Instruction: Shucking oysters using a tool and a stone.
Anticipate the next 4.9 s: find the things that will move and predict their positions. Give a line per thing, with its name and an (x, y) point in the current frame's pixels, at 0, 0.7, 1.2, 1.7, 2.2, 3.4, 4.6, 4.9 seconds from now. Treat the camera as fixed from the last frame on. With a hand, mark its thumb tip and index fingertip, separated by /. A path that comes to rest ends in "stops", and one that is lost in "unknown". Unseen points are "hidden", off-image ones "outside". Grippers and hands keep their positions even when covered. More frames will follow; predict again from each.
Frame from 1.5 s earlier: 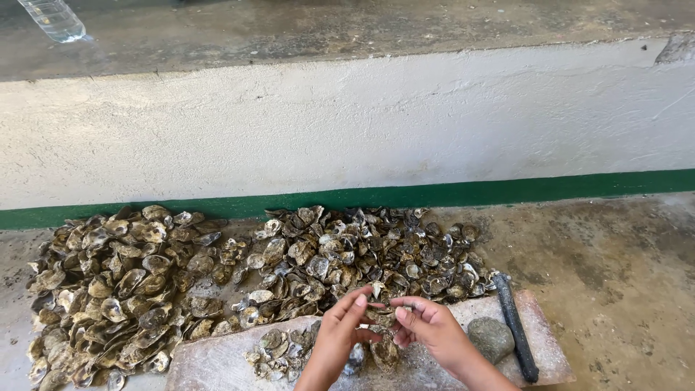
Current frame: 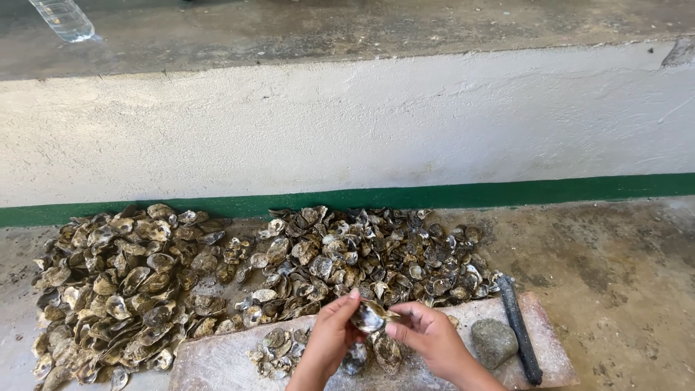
oyster shell: (370, 316) (378, 314) (390, 315) (392, 315) (396, 311) (388, 312) (446, 339) (457, 336)
left hand: (352, 292)/(361, 310) (380, 312)/(378, 297) (388, 326)/(381, 307) (397, 329)/(392, 315) (386, 309)/(390, 306) (390, 316)/(379, 295) (434, 326)/(422, 317) (434, 325)/(430, 321)
right hand: (390, 329)/(385, 316) (399, 326)/(405, 302) (419, 301)/(404, 301) (414, 308)/(403, 304) (409, 316)/(410, 306) (413, 311)/(408, 302) (523, 353)/(531, 336) (525, 353)/(543, 328)

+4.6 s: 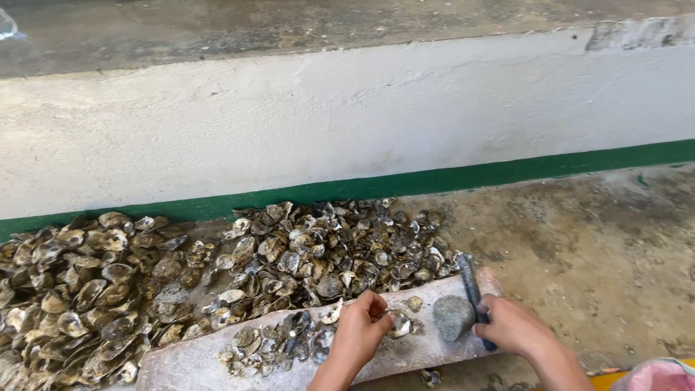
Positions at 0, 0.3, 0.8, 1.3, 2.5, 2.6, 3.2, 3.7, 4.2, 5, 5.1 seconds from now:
oyster shell: (397, 324) (410, 321) (403, 326) (388, 338) stops
dark-handled tool with metal spike: (476, 302) (477, 303) (484, 279) (375, 341) (393, 346) (395, 346) (399, 350) (400, 350) (396, 358) (398, 349) (402, 348)
round gray stone: (453, 317) (453, 317) (453, 317) (453, 317) (453, 317) (453, 320) (457, 324) (465, 338) (425, 336) (440, 330) (453, 341)
left hand: (395, 317)/(383, 309) (396, 316)/(393, 312) (389, 316)/(387, 307) (398, 361)/(394, 362) (388, 362)/(369, 376) (388, 361)/(370, 375) (393, 367)/(373, 377) (393, 368)/(373, 381) (396, 367)/(375, 375) (395, 365)/(375, 376) (395, 366)/(376, 382)
right hand: (477, 333)/(484, 316) (481, 333)/(495, 308) (486, 300)/(486, 299) outside/(403, 367) (423, 346)/(430, 331) (444, 335)/(446, 318) (446, 340)/(455, 298) (469, 339)/(463, 309) (414, 353)/(424, 297) (427, 347)/(440, 297) (432, 348)/(462, 301)

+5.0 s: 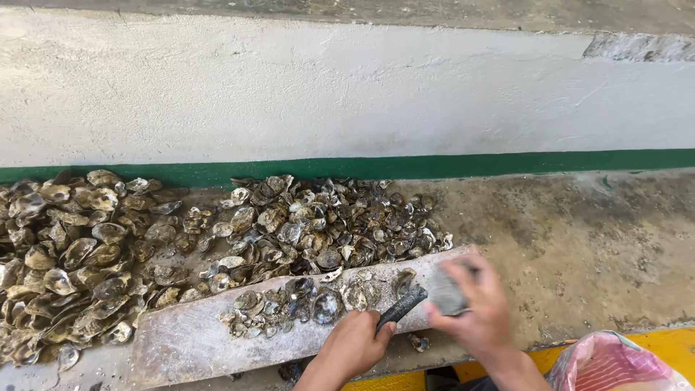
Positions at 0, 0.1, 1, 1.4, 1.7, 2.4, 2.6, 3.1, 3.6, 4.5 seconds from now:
oyster shell: (404, 282) (404, 282) (419, 262) (421, 257) (421, 256) (433, 266) (432, 267) (437, 274) (406, 241) (411, 282)
dark-handled tool with metal spike: (399, 311) (402, 309) (363, 291) (355, 284) (357, 286) (364, 293) (364, 295) (369, 299) (344, 275) (395, 304)
round gray stone: (448, 288) (465, 294) (459, 274) (457, 269) (469, 265) (467, 265) (465, 266) (478, 272) (469, 266) (468, 271)
left hand: (394, 324)/(373, 335) (395, 326)/(374, 340) (359, 286)/(374, 307) (348, 275)/(365, 295) (348, 277)/(367, 296) (359, 282)/(376, 305) (359, 284)/(376, 305) (363, 291)/(379, 309) (332, 274)/(348, 296) (389, 315)/(373, 333)
right hand: (427, 308)/(442, 264) (434, 307)/(465, 266) (461, 275)/(460, 246) (446, 285)/(450, 253) (495, 255)/(470, 243) (499, 254)/(471, 244) (496, 253)/(469, 246) (503, 252)/(476, 250) (455, 261)/(470, 254) (479, 253)/(459, 246)

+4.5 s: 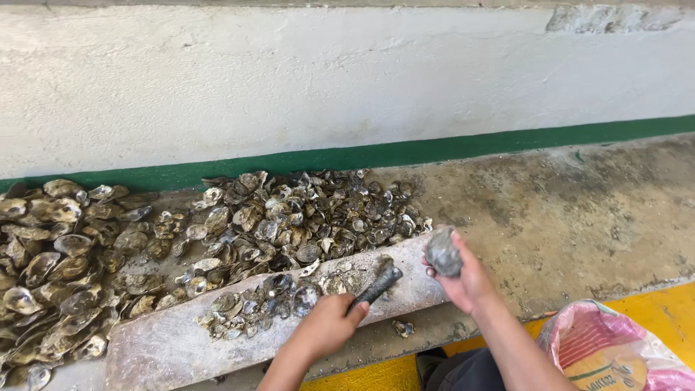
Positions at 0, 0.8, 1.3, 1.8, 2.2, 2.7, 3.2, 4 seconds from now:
oyster shell: (383, 266) (382, 268) (396, 255) (415, 245) (397, 272) (393, 287) (420, 262) (416, 282)
dark-handled tool with metal spike: (372, 291) (379, 290) (368, 273) (363, 301) (343, 308) (342, 289) (291, 275) (362, 319)
round gray stone: (443, 253) (411, 255) (430, 259) (437, 261) (443, 263) stops
left hand: (367, 303)/(353, 322) (371, 302)/(358, 318) (366, 286)/(363, 307) (358, 285)/(388, 299) (335, 259)/(356, 288) (335, 267)/(347, 298) (271, 252)/(298, 278) (364, 322)/(363, 303)
right hand: (453, 234)/(435, 230) (397, 265)/(399, 244) (419, 267)/(422, 249) (423, 275)/(404, 228) (397, 296)/(377, 250) (378, 316)/(366, 275) (419, 269)/(409, 245) (436, 268)/(401, 280)

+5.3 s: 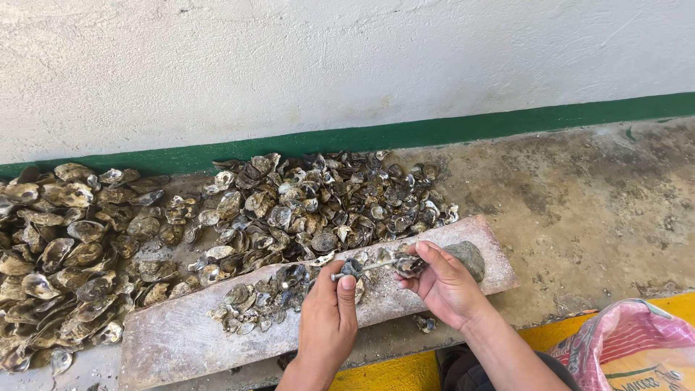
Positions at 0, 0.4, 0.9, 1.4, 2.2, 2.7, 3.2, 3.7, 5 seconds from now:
oyster shell: (410, 264) (414, 257) (419, 257) (418, 271) (424, 251) (427, 276) (416, 272) (393, 285) (381, 306)
dark-handled tool with metal spike: (347, 272) (376, 297) (376, 302) (376, 324) (360, 310) (346, 320) (347, 317) (372, 276) (365, 302)
round gray stone: (466, 261) (466, 261) (466, 261) (466, 261) (466, 261) (466, 261) (466, 261) (466, 261) (370, 279)
left hand: (348, 276)/(343, 266) (382, 300)/(377, 280) (388, 310)/(375, 283) (356, 287)/(380, 287) (310, 277)/(357, 255) (348, 301)/(363, 300) (357, 289)/(374, 277) (370, 282)/(366, 276) (366, 306)/(364, 305)
right hand: (423, 246)/(410, 252) (435, 253)/(422, 252) (448, 251)/(431, 250) (414, 288)/(415, 277) (447, 240)/(430, 241) (406, 294)/(429, 269) (398, 292)/(428, 272) (378, 298)/(403, 281) (365, 301)/(356, 258)

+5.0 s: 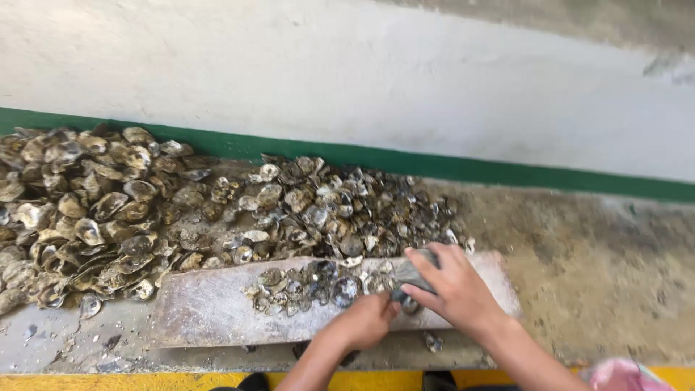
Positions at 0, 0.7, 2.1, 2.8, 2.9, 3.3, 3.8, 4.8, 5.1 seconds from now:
oyster shell: (410, 304) (410, 304) (444, 274) (521, 329) (549, 344) outside hidden outside outside
dark-handled tool with metal spike: (396, 295) (408, 285) (427, 302) (437, 334) (448, 350) outside outside outside outside
round gray stone: (418, 272) (468, 266) (496, 265) (496, 265) (496, 265) (496, 265) (496, 265) hidden hidden
left hand: (398, 299)/(392, 299) (413, 283)/(390, 283) (459, 309)/(424, 302) (439, 345)/(439, 344) (446, 349)/(446, 366) (477, 340)/outside outside (554, 381)/outside (523, 369)/outside
right hand: (406, 291)/(405, 251) (460, 261)/(474, 238) (439, 271)/(440, 268) (538, 340)/(488, 282) (562, 355)/(501, 305) outside/(619, 352) outside outside outside

